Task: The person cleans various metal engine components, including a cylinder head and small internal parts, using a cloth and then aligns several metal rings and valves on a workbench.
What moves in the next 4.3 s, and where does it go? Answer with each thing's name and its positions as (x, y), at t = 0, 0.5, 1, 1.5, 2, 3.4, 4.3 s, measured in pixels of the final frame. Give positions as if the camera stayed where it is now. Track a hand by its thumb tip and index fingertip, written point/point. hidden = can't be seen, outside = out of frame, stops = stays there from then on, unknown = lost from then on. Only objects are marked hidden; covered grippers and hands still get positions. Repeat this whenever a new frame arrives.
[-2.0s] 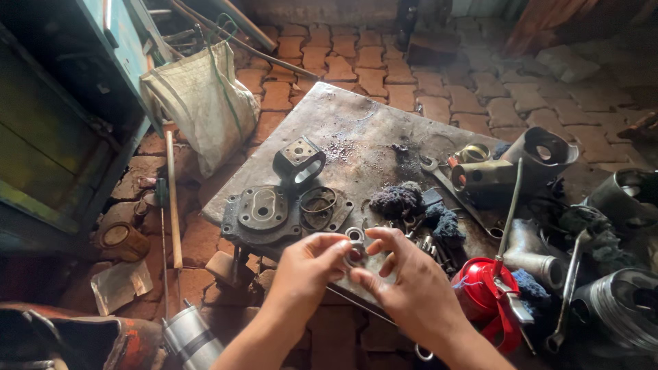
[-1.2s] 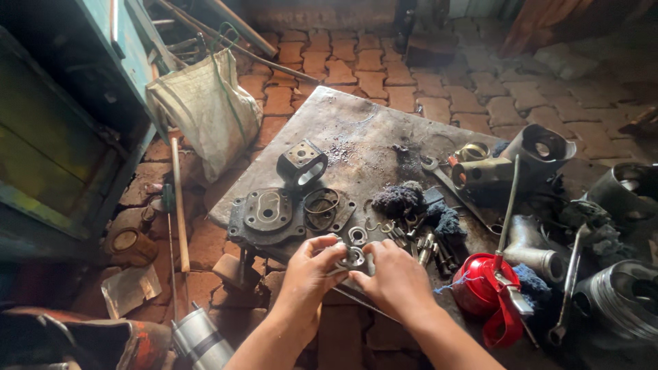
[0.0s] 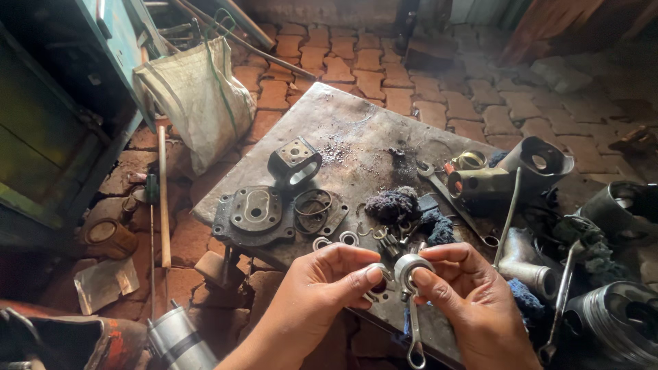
round metal bushing: (413, 272) (410, 275) (408, 278) (407, 279) (395, 272) (372, 248) (335, 212)
round metal bushing: (376, 277) (384, 286) (383, 293) (382, 297) (373, 297) (358, 285) (339, 244)
left hand: (374, 273)/(380, 263) (384, 283)/(390, 275) (379, 281)/(385, 274) (379, 282)/(384, 277) (374, 280)/(381, 272) (357, 262)/(370, 270) (333, 220)/(337, 227)
right hand: (424, 275)/(423, 260) (425, 274)/(426, 266) (428, 273)/(424, 271) (417, 278)/(422, 270) (404, 290)/(407, 263) (368, 313)/(419, 230) (374, 238)/(383, 229)

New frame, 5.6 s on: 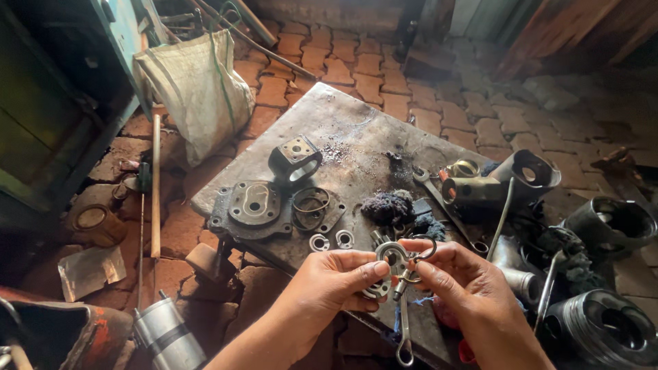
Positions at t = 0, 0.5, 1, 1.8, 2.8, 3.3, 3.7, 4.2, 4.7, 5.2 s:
round metal bushing: (391, 256) (398, 259) (397, 265) (401, 288) (405, 290) (403, 297) (402, 288) (402, 296) (401, 299) (403, 294)
round metal bushing: (376, 287) (373, 274) (368, 274) (374, 290) (375, 294) (378, 297) (373, 289) (372, 297) (376, 297) (379, 290)
thin dark double-loop seal: (416, 258) (420, 259) (423, 263) (400, 284) (398, 286) (395, 290) (391, 283) stops
left hand: (382, 264)/(396, 269) (386, 277)/(386, 246) (390, 278)/(394, 250) (398, 299)/(405, 278) (394, 305)/(402, 282) (400, 309)/(411, 285) (396, 298)/(406, 279) (394, 307)/(401, 288) (397, 311)/(405, 291) (392, 309)/(402, 285)
right hand: (426, 269)/(418, 273) (428, 266)/(417, 262) (428, 267)/(416, 266) (421, 306)/(407, 294) (405, 298)/(414, 279) (413, 300)/(416, 299) (417, 292)/(418, 281) (417, 302)/(412, 290) (399, 304)/(399, 294) (401, 295)/(402, 286)

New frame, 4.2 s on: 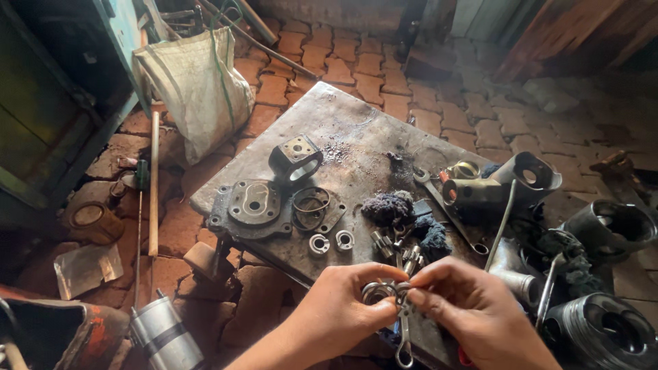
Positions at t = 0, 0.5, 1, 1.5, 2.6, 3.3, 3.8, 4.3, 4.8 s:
round metal bushing: (405, 293) (404, 296) (406, 291) (404, 276) (403, 275) (399, 278) (393, 270) stops
round metal bushing: (375, 294) (379, 294) (382, 287) (377, 281) (350, 268) hidden hidden hidden hidden
thin dark double-loop seal: (394, 287) (392, 288) (393, 283) (389, 268) (386, 263) (384, 263) (378, 258) stops
left hand: (398, 304)/(404, 285) (400, 308)/(408, 289) (396, 307)/(405, 283) (398, 289)/(392, 270) (365, 279)/(353, 255) (389, 276)/(386, 273) (375, 262)/(375, 266) (372, 260)/(374, 266) (376, 264)/(378, 272)
right hand: (419, 299)/(415, 287) (402, 302)/(402, 292) (404, 292)/(406, 284) (412, 277)/(402, 268) (407, 267)/(402, 262) (410, 272)/(393, 261) (412, 277)/(393, 247) (396, 296)/(388, 249) (401, 284)/(390, 250)

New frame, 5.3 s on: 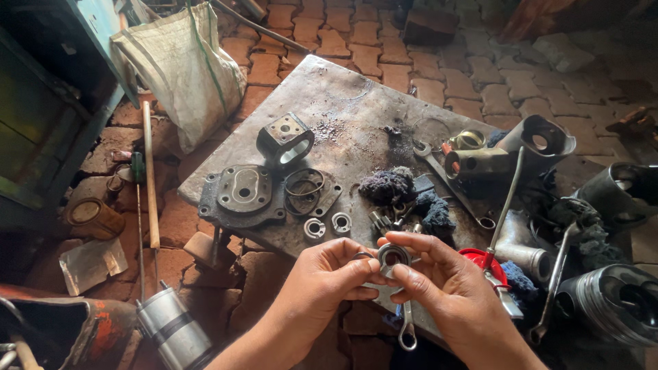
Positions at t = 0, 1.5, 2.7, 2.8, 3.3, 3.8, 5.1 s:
round metal bushing: (393, 259) (400, 265) (420, 289) (420, 292) (424, 284) (423, 284) hidden
thin dark double-loop seal: (375, 255) (388, 259) (386, 255) (386, 258) (380, 260) (375, 265) (377, 273)
left hand: (374, 261)/(376, 267) (379, 267)/(380, 273) (378, 260)/(379, 264) (374, 255)/(382, 260) (366, 246)/(377, 264) (367, 247)/(380, 263) (376, 258)/(385, 261)
right hand: (400, 271)/(385, 237) (394, 275)/(390, 247) (400, 265)/(400, 276) (400, 267)/(399, 277) (389, 277)/(387, 263) (390, 278)/(390, 258) (391, 272)/(385, 269)

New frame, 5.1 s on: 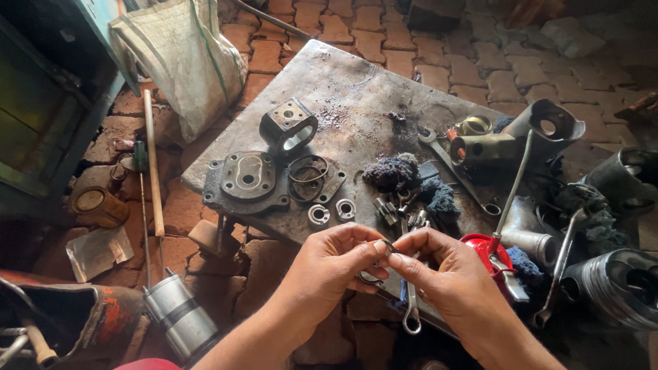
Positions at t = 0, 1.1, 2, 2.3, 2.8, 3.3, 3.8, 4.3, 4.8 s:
thin dark double-loop seal: (380, 260) (384, 263) (383, 267) (384, 267) (390, 261) (407, 243) (401, 229) (402, 238) (395, 230)
left hand: (380, 244)/(388, 247) (378, 240)/(392, 256) (377, 242)/(391, 259) (379, 242)/(390, 258) (372, 230)/(391, 256) (384, 252)/(396, 261) (380, 243)/(391, 248) (384, 249)/(390, 248) (383, 250)/(390, 244)
right hand: (394, 259)/(388, 256) (402, 260)/(392, 249) (404, 264)/(392, 249) (406, 266)/(398, 247) (414, 256)/(407, 243) (430, 242)/(425, 229) (424, 235)/(420, 224) (410, 247)/(404, 249) (405, 262)/(396, 256)

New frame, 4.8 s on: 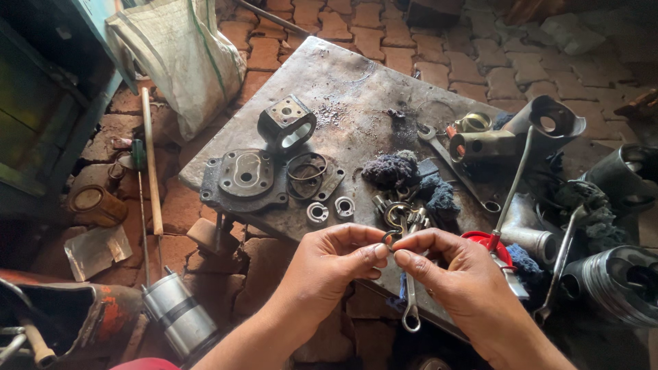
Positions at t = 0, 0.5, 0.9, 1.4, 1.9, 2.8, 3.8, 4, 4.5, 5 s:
round metal bushing: hidden hidden hidden (436, 283) (440, 285) hidden hidden (455, 269) (445, 276) (445, 278)
thin dark double-loop seal: (395, 228) (393, 233) (392, 235) (390, 229) (401, 224) (395, 224) (393, 265) (391, 258) (396, 258) (401, 258)
left hand: (382, 249)/(390, 242) (383, 252)/(386, 245) (382, 251)/(387, 250) (376, 247)/(382, 243) (376, 241)/(387, 246) (378, 249)/(381, 243) (378, 253)/(392, 263) (376, 249)/(390, 255) (382, 250)/(392, 262) (383, 253)/(395, 263)
right hand: (405, 260)/(395, 255) (397, 259)/(389, 256) (400, 261)/(393, 256) (415, 253)/(403, 251) (412, 259)/(404, 250) (406, 264)/(397, 252) (417, 254)/(424, 234) (419, 255)/(423, 236) (404, 272)/(404, 250) (412, 275)/(409, 254)

